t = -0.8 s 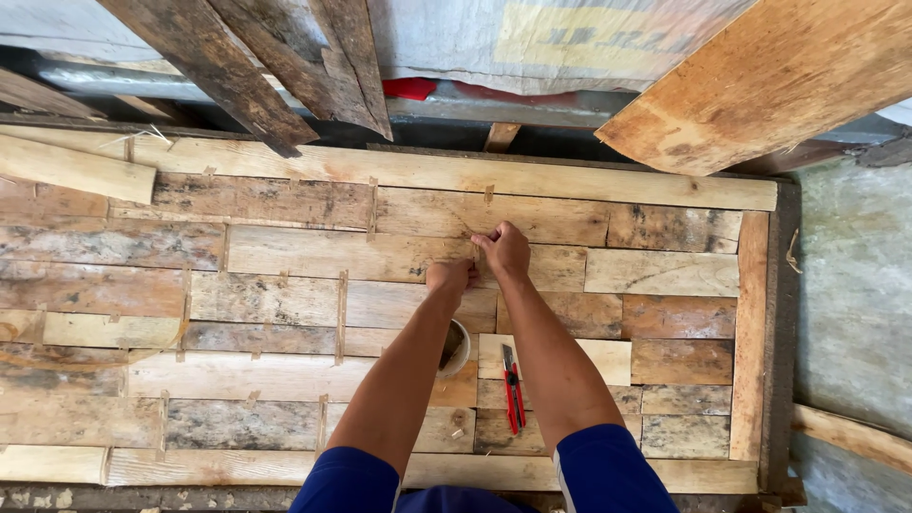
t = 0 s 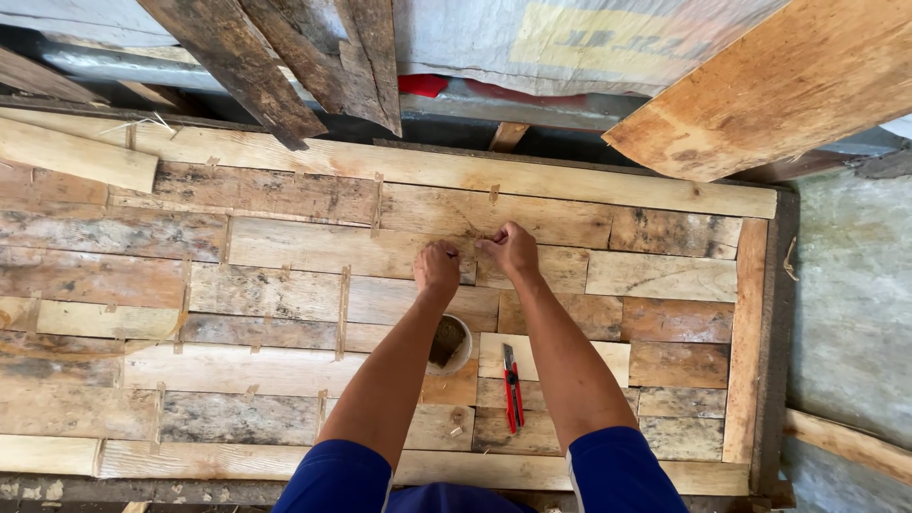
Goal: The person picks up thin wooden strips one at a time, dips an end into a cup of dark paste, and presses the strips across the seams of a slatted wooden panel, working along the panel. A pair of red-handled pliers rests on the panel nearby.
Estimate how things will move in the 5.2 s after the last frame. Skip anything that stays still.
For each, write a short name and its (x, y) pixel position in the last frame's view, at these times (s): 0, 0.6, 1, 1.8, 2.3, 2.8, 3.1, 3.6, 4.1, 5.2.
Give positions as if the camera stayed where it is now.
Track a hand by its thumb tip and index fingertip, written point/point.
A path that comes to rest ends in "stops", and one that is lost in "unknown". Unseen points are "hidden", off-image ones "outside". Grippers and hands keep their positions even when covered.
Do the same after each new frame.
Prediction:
right hand: (475, 245)/(497, 243) (476, 257)/(499, 243) (475, 256)/(499, 239) (478, 232)/(501, 244) (475, 246)/(500, 244) (475, 267)/(490, 248) (450, 344)/(450, 334) (486, 287)/(482, 270) (482, 287)/(483, 265) (490, 278)/(492, 251)

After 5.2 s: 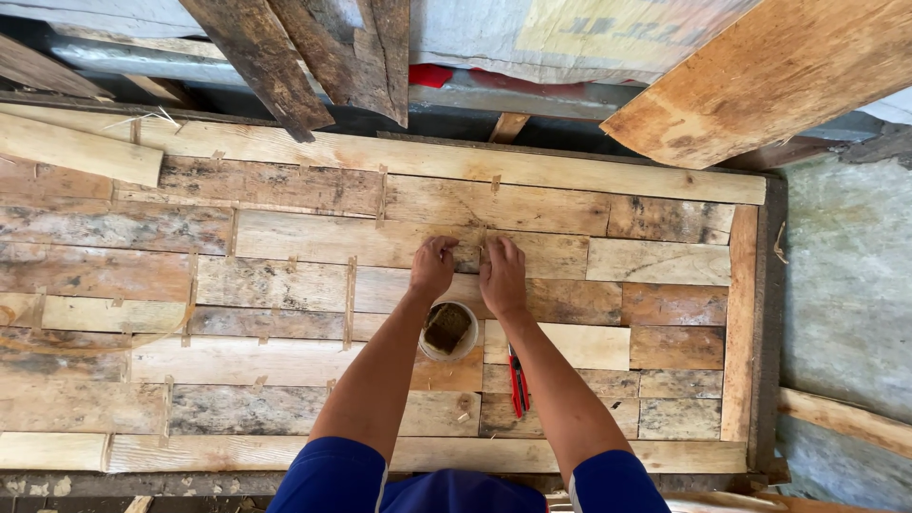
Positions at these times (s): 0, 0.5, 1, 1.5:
small white cup with dark contents: (449, 331) (449, 331) (449, 331) (449, 312)
left hand: (448, 248)/(454, 242) (448, 248)/(455, 241) (445, 250)/(452, 243) (422, 301)/(422, 299)
right hand: (487, 263)/(489, 236) (487, 272)/(479, 244) (493, 274)/(483, 239) (475, 307)/(475, 294)

